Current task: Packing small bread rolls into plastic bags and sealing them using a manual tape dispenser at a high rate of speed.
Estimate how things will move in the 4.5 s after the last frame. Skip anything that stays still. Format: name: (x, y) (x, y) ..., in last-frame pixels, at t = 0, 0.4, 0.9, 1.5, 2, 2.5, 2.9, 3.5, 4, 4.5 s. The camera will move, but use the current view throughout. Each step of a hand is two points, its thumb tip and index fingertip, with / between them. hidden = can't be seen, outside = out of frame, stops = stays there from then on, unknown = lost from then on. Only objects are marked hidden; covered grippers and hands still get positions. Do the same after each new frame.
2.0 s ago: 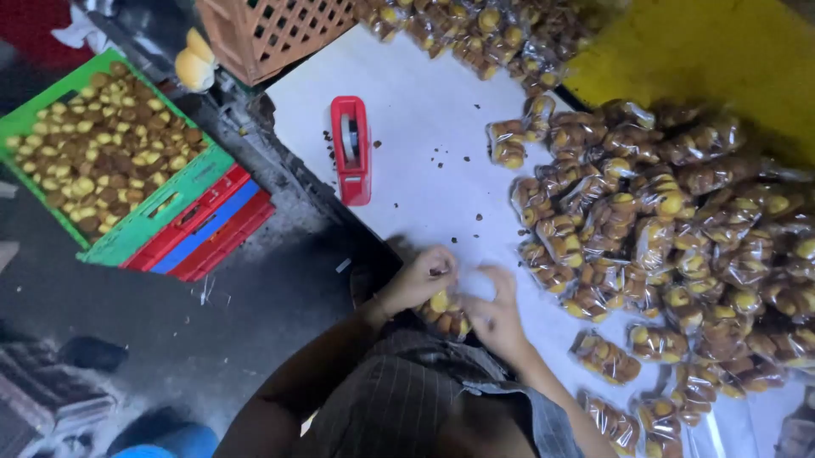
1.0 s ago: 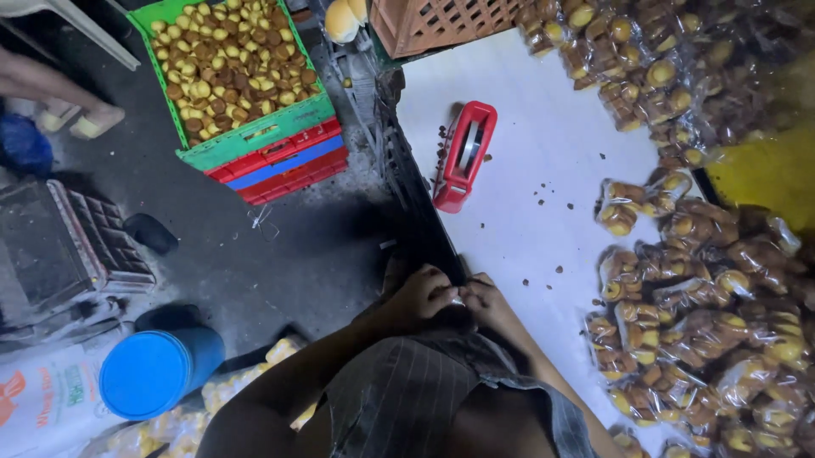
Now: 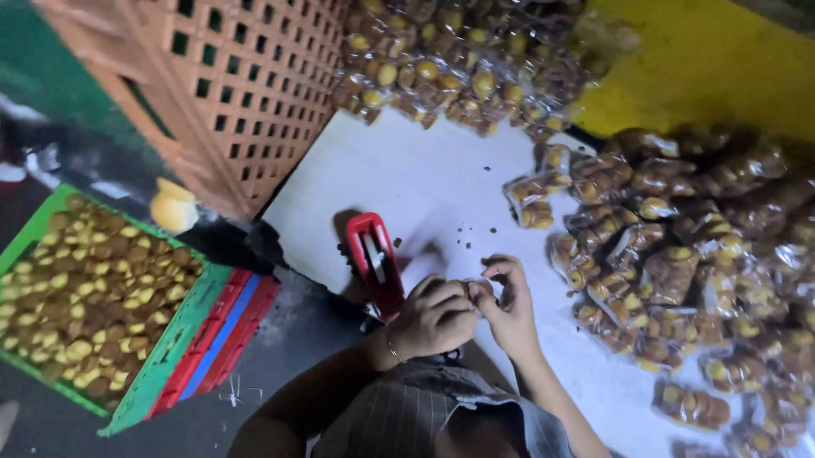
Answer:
clear bag of bread rolls: (471, 295) (612, 208) hidden hidden hidden hidden hidden hidden hidden hidden
clear bag of bread rolls: hidden hidden (539, 158) (551, 433) (525, 445) (473, 406) (417, 387) (473, 285) hidden hidden
left hand: (478, 314)/(474, 321) (440, 310)/(449, 291) (478, 335)/(479, 331) (552, 390)/(544, 390) (530, 436)/(527, 421) (473, 408)/(463, 415) (406, 376)/(389, 380) (473, 291)/(465, 302) (419, 295)/(426, 283) (498, 315)/(468, 291)
right hand: (474, 287)/(486, 275) (592, 200)/(620, 186) (567, 146)/(567, 149) (564, 434)/(561, 426) (519, 400)/(522, 401) (465, 391)/(477, 389) (386, 288)/(392, 290) (480, 269)/(489, 266) (612, 49)/(618, 83) (525, 269)/(520, 274)

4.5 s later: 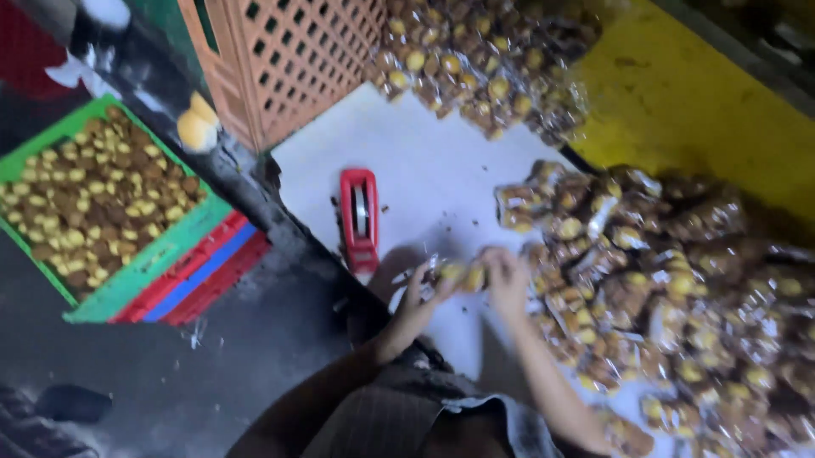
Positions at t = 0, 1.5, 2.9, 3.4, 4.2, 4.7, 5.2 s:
clear bag of bread rolls: (458, 275) (400, 347) hidden hidden hidden hidden hidden
clear bag of bread rolls: hidden hidden (554, 98) (463, 292) (470, 417) (423, 410) (374, 337)
left hand: (451, 283)/(432, 262) (391, 331)/(382, 328) (384, 244)/(391, 237) (449, 283)/(450, 274) (477, 418)/(470, 401) (424, 400)/(418, 394) (359, 320)/(347, 327)
right hand: (488, 255)/(483, 259) (391, 336)/(410, 329) (537, 91)/(547, 99) (501, 255)/(497, 257) (488, 370)/(487, 359) (422, 393)/(427, 388) (359, 246)/(363, 248)

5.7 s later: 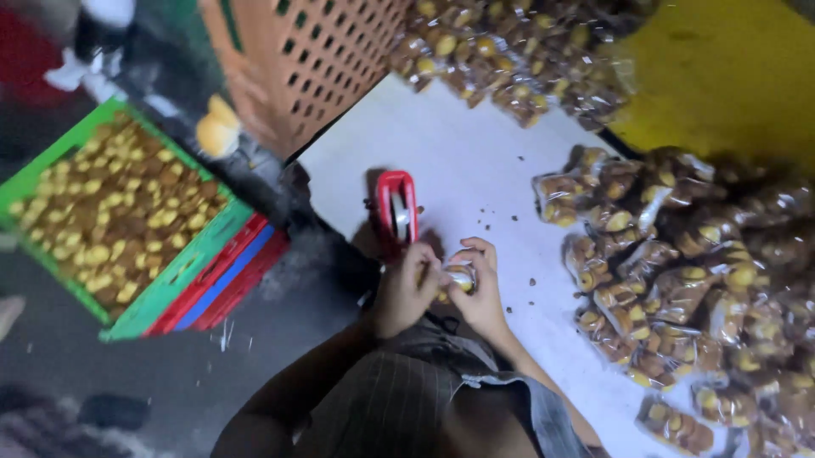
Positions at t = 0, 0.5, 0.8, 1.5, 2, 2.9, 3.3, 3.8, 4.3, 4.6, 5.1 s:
clear bag of bread rolls: (456, 280) (627, 219) hidden hidden hidden hidden hidden hidden hidden hidden hidden
clear bag of bread rolls: hidden hidden (534, 98) (550, 356) (526, 414) (431, 344) (422, 307) (586, 229) hidden hidden hidden
clear bag of bread rolls: hidden hidden hidden hidden hidden hidden hidden hidden outside (530, 210) (523, 394)
left hand: (437, 266)/(435, 260) (416, 234)/(411, 209) (415, 247)/(421, 244) (523, 326)/(528, 320) (538, 406)/(529, 393) (418, 327)/(400, 329) (409, 287)/(397, 288) (456, 231)/(459, 205) (421, 247)/(428, 239) (492, 257)/(469, 231) (555, 377)/(545, 367)
right hand: (450, 283)/(455, 263) (656, 210)/(682, 208) (548, 90)/(538, 109) (545, 377)/(555, 353) (545, 375)/(536, 367) (412, 258)/(416, 256) (434, 283)/(437, 287) (587, 241)/(577, 242) outside (630, 197)/(586, 202) (540, 391)/(547, 388)

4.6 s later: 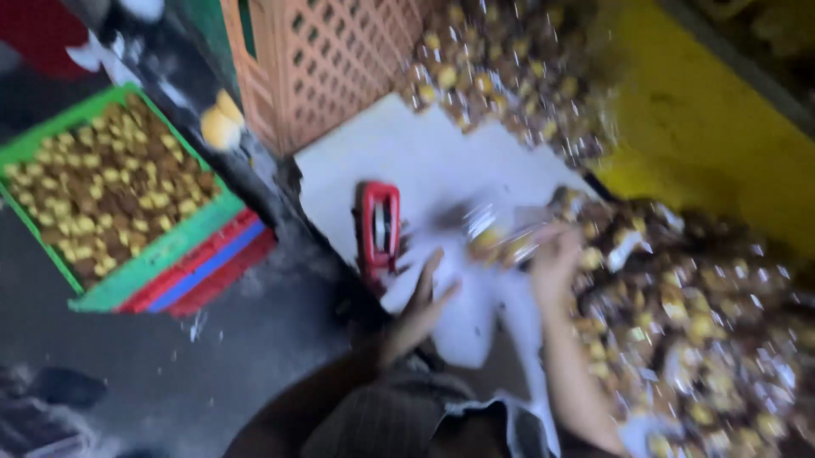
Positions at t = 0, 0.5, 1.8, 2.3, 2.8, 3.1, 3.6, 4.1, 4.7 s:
clear bag of bread rolls: (500, 242) (474, 422) (391, 362) (392, 297) (579, 255) hidden hidden hidden hidden
clear bag of bread rolls: hidden hidden hidden hidden hidden (586, 111) (476, 336) (478, 441) (440, 430)
left hand: (459, 282)/(441, 255) (505, 408)/(498, 397) (377, 340)/(358, 349) (386, 266)/(371, 274) (429, 252)/(431, 232) (395, 269)/(401, 263) (476, 314)/(477, 313) (494, 404)/(486, 402) (442, 428)/(438, 404)
right hand: (591, 242)/(552, 241) (492, 422)/(499, 419) (378, 261)/(386, 270) (407, 295)/(410, 299) (569, 277)/(598, 278) (601, 95)/(590, 113) (514, 307)/(521, 320) (490, 441)/(494, 439) (442, 421)/(436, 407)

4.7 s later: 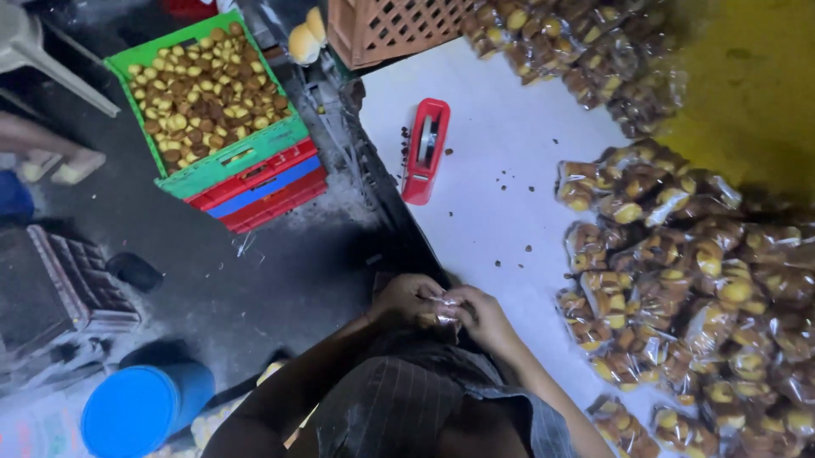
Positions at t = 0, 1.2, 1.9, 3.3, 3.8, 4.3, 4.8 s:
clear bag of bread rolls: (442, 314) (456, 182) hidden hidden hidden hidden hidden
clear bag of bread rolls: hidden hidden (664, 106) (456, 332) (430, 297) (399, 225) (470, 176)
left hand: (444, 308)/(446, 292) (452, 171)/(439, 177) (435, 152)/(440, 150) (465, 323)/(463, 315) (429, 289)/(420, 283) (398, 203)/(392, 203) (459, 174)/(464, 161)
right hand: (446, 309)/(443, 296) (464, 187)/(465, 178) (681, 91)/(687, 109) (466, 310)/(476, 306) (435, 287)/(440, 290) (427, 176)/(427, 183) (467, 175)/(477, 165)

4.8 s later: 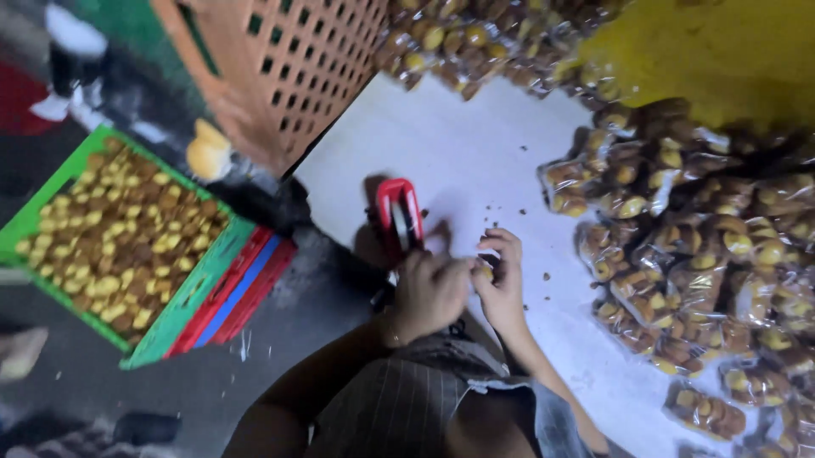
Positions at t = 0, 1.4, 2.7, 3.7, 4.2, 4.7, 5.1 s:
clear bag of bread rolls: hidden (576, 372) (478, 358) (465, 270) hidden hidden hidden
clear bag of bread rolls: hidden hidden hidden hidden outside (520, 301) (554, 412)
left hand: (469, 276)/(471, 265) (543, 329)/(547, 330) (478, 352)/(465, 346) (447, 239)/(444, 230) (444, 257)/(452, 244) (507, 282)/(508, 281) (561, 375)/(569, 362)
right hand: (474, 265)/(480, 250) (598, 367)/(610, 344) (477, 344)/(485, 347) (456, 279)/(464, 264) outside (539, 251)/(534, 256) (578, 426)/(574, 418)

